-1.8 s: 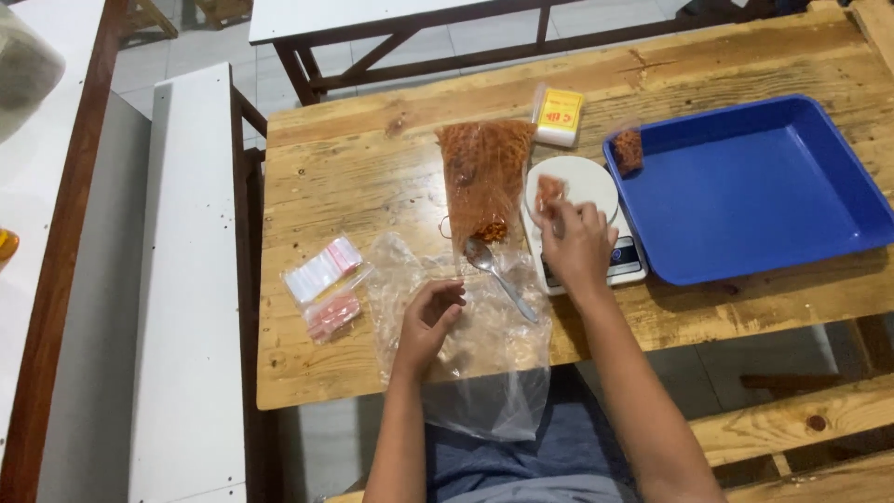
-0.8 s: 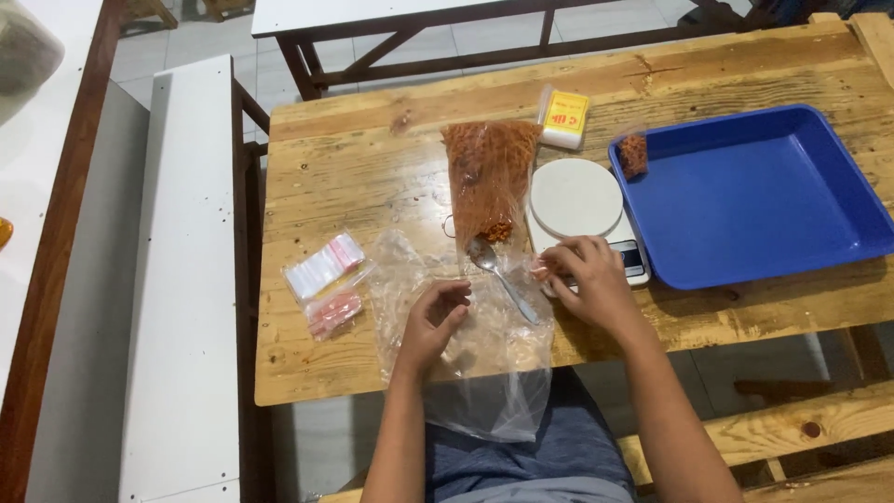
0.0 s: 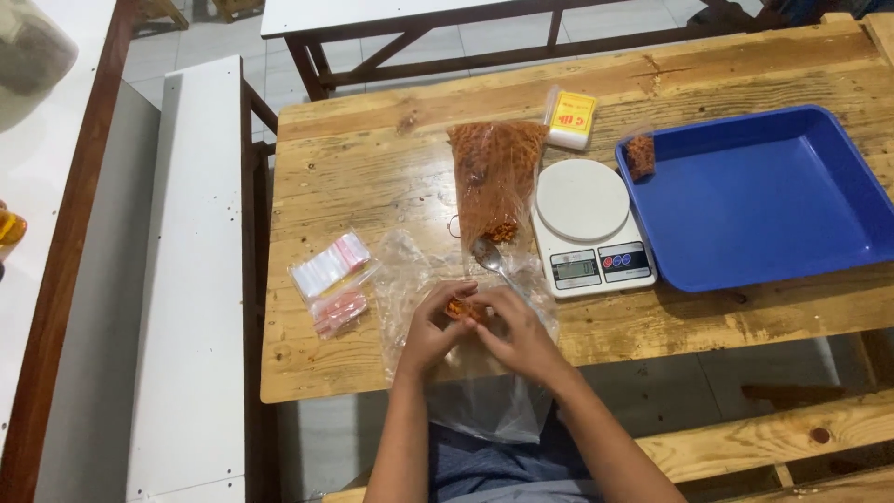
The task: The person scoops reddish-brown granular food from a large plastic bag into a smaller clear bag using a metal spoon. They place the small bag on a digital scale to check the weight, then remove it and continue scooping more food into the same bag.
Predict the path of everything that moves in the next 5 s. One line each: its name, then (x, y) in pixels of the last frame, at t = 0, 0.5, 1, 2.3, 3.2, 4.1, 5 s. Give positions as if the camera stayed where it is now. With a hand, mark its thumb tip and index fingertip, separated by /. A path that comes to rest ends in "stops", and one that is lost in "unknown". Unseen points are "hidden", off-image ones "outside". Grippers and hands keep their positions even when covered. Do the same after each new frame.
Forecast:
metal spoon: (504, 275) (508, 280) (515, 273) (536, 293) (529, 283) (516, 275) (517, 313)
right hand: (475, 331)/(467, 303) (512, 306)/(523, 296) (519, 283)/(514, 281) (577, 312)/(561, 312) (551, 299)/(538, 295) (540, 286)/(525, 283) (551, 332)/(533, 332)

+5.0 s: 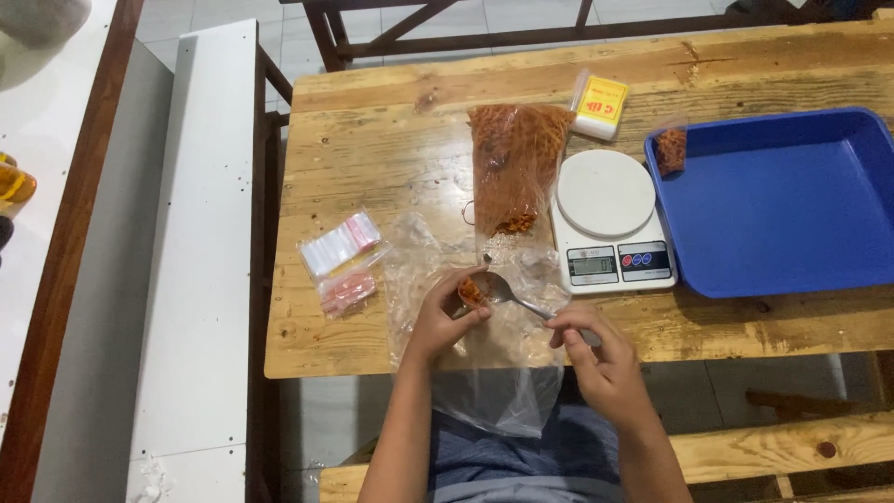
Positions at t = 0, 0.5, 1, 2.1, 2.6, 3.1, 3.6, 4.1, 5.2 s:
small clear bag of reddish-brown food: (471, 292) (470, 294) (477, 302) (599, 223) (596, 210) (596, 210) (596, 210) (594, 219) (531, 245)
metal spoon: (534, 309) (537, 262) (520, 273) stops
left hand: (492, 309)/(487, 268) (497, 318)/(488, 268) (505, 324)/(498, 281) (510, 327)/(496, 275) (506, 323)/(495, 276) (504, 319)/(491, 274) stops
right hand: (567, 331)/(548, 329) (554, 291)/(540, 283) (460, 319)/(473, 280) (595, 259)/(609, 231) (556, 281)/(567, 259) (511, 322)/(509, 312) (551, 299)/(548, 286) (598, 240)/(582, 223) (526, 255)/(535, 252)

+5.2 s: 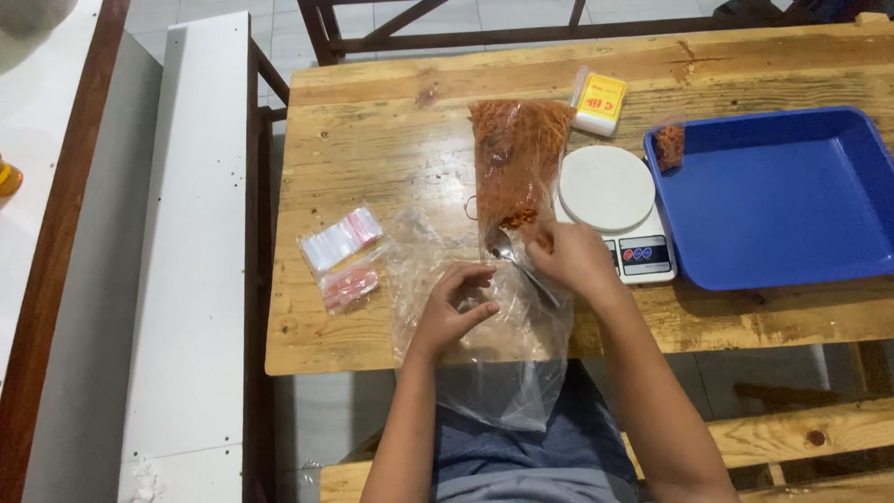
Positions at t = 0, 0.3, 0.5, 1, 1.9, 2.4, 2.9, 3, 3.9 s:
small clear bag of reddish-brown food: (535, 239) (536, 241) (538, 241) (536, 240) (540, 241) (610, 204) stops
left hand: (505, 309)/(496, 269) (505, 304)/(497, 268) (503, 301)/(496, 268) (499, 296)/(495, 267) (498, 294)/(495, 267) (499, 295)/(495, 270) (498, 295)/(494, 270) (496, 295)/(493, 270) (491, 292)/(493, 269)
right hand: (530, 249)/(538, 246) (518, 250)/(527, 249) (518, 252)/(530, 248) (518, 256)/(524, 249) (525, 253)/(525, 230) (609, 210)/(603, 200) (511, 323)/(507, 305) (507, 324)/(505, 317) (633, 242)/(578, 201)

